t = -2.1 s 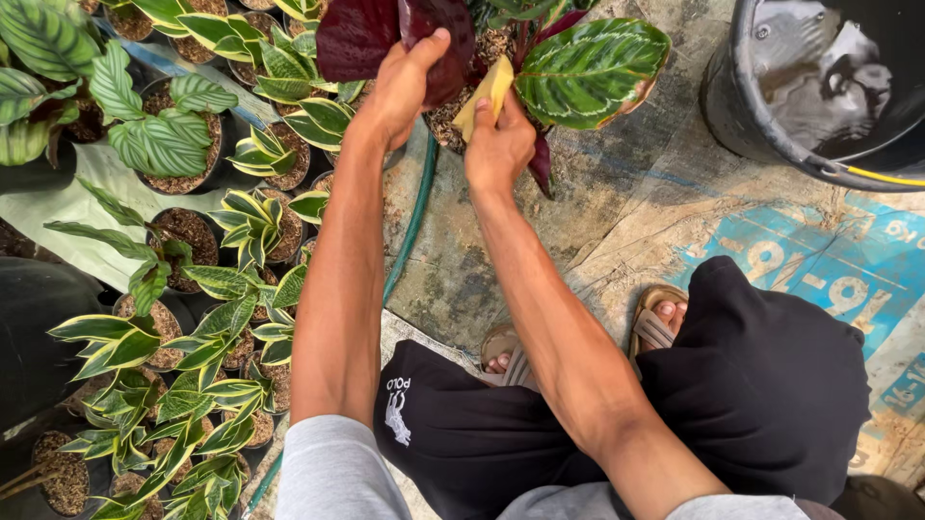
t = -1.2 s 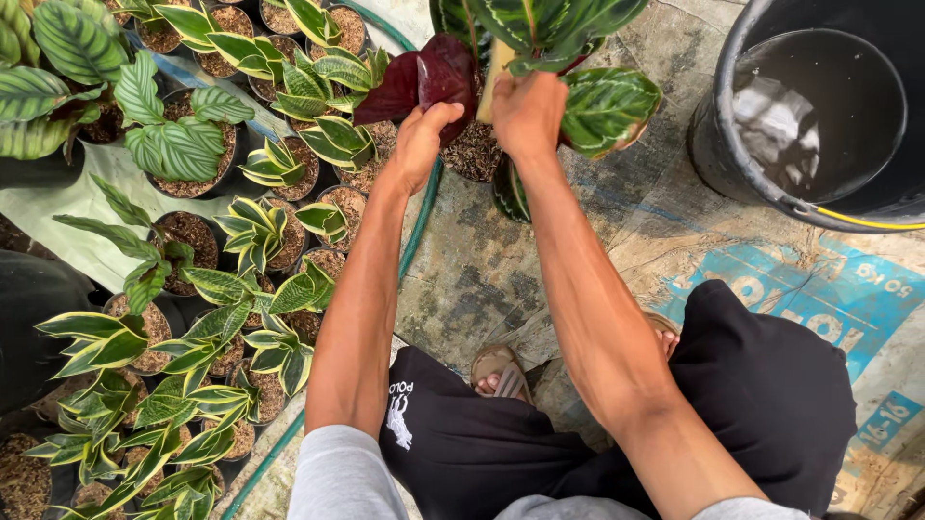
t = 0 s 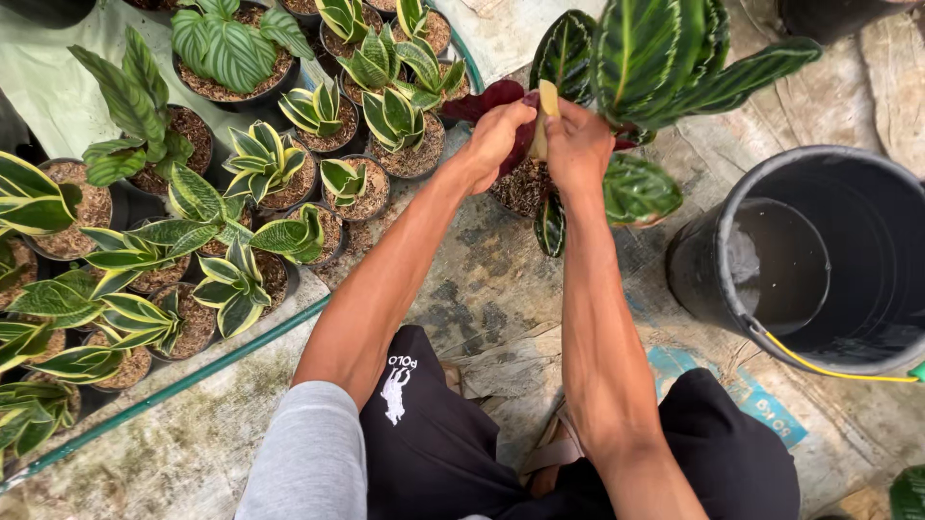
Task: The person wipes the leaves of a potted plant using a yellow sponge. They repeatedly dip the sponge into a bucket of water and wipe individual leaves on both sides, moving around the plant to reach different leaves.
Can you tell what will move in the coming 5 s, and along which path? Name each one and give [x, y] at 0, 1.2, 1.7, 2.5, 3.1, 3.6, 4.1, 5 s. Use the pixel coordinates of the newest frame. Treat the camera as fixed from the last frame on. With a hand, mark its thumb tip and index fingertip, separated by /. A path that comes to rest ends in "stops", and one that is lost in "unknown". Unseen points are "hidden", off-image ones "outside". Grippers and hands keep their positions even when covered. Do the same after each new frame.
yellow sponge: [545, 116] [528, 117] [649, 171] [787, 232] [843, 140] outside [594, 122] [607, 86]
left hand: [528, 113]/[545, 116] [513, 70]/[539, 93] [517, 75]/[538, 96] [585, 124]/[579, 120] [623, 94]/[636, 142] [645, 106]/[653, 115] [598, 178]/[607, 156] [598, 188]/[599, 151]
right hand: [555, 115]/[559, 97] [530, 108]/[536, 94] unknown

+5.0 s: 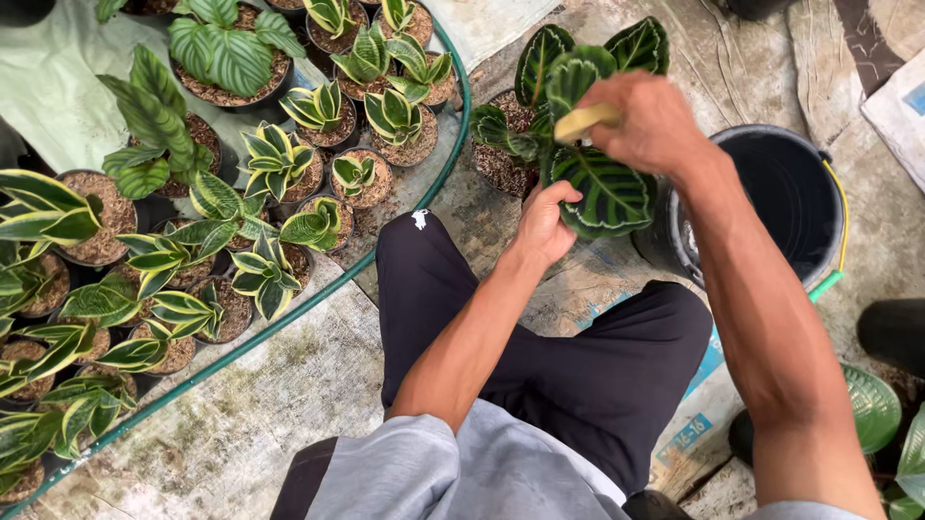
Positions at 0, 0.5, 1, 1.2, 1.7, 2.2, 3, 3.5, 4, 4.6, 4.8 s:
yellow sponge: [584, 123] [572, 134] [606, 215] [610, 124] [585, 144] [606, 205] [591, 221] [679, 59] [569, 157] [831, 197] [692, 198]
left hand: [576, 197]/[574, 165] [567, 173]/[577, 156] [557, 149]/[575, 145] [553, 154]/[578, 139] [525, 176]/[576, 146] [550, 142]/[582, 135] [537, 135]/[577, 132] [558, 154]/[558, 141] [531, 151]/[593, 131] [642, 129]/[652, 98] [743, 104]/[719, 93]
right hand: [603, 131]/[592, 113] [583, 147]/[572, 124] [619, 210]/[593, 194] [624, 136]/[608, 113] [593, 158]/[577, 134] [627, 215]/[602, 191] [611, 218]/[587, 201] [689, 58]/[695, 43] [591, 163]/[570, 154] [845, 195]/[856, 179] [704, 195]/[701, 184]

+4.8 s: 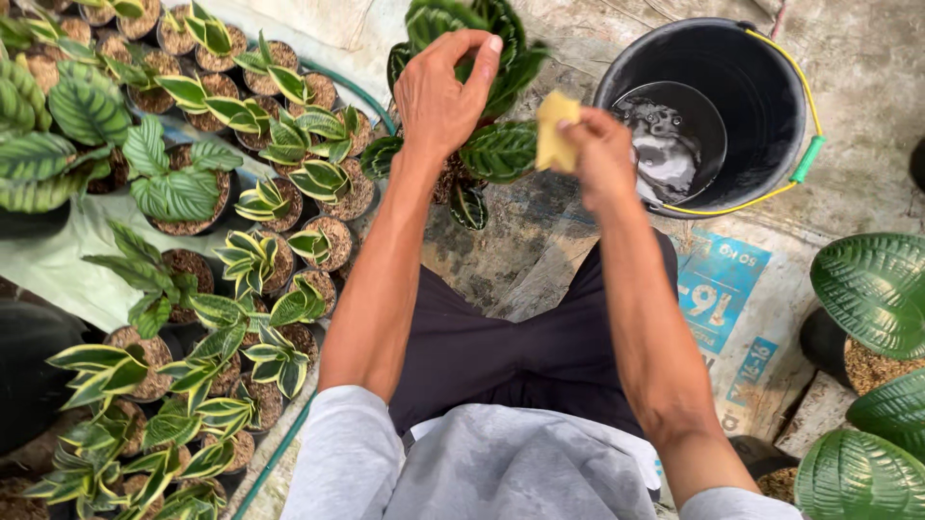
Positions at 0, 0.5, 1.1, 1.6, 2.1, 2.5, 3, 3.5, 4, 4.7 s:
yellow sponge: [558, 131] [527, 123] [492, 113] [510, 156] [507, 150] [519, 114] [476, 125] [478, 128] [487, 64] [502, 95]
left hand: [488, 48]/[482, 45] [513, 67]/[499, 109] [479, 60]/[481, 88] [492, 65]/[492, 94] [479, 72]/[478, 86] [521, 63]/[488, 65] [455, 42]/[476, 56] [444, 53]/[468, 33] [446, 61]/[471, 37] [444, 68]/[453, 23]
right hand: [564, 124]/[561, 114] [518, 126]/[512, 122] [491, 117]/[496, 96] [519, 134]/[529, 127] [510, 153]/[518, 141] [503, 116]/[514, 100] [482, 137]/[490, 110] [489, 139]/[493, 116] [502, 80]/[508, 64] [498, 95]/[509, 79]

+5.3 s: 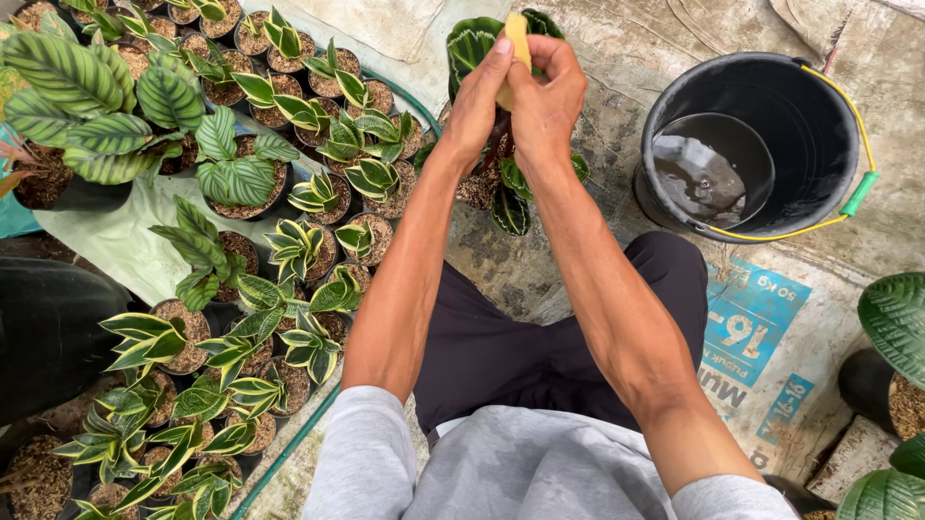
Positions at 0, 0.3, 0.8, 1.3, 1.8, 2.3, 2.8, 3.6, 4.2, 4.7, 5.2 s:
yellow sponge: [515, 55] [515, 23] [649, 102] [540, 83] [516, 92] [686, 117] [736, 131] [700, 32] outside [495, 40] [458, 25]
left hand: [498, 53]/[509, 32] [493, 43]/[502, 29] [575, 76]/[543, 31] [522, 54]/[531, 58] [506, 41]/[528, 46] [435, 67]/[443, 49] [440, 82]/[442, 67] [476, 90]/[474, 74] [468, 46]/[488, 25] [463, 2]/outside [455, 2]/outside
right hand: [511, 56]/[518, 46] [546, 3]/outside [653, 103]/[675, 88] [551, 94]/[559, 76] [516, 108]/[515, 77] [718, 120]/[697, 98] [729, 126]/[736, 107] [691, 160]/[688, 158] outside [510, 28]/[502, 21] [472, 26]/[472, 7]

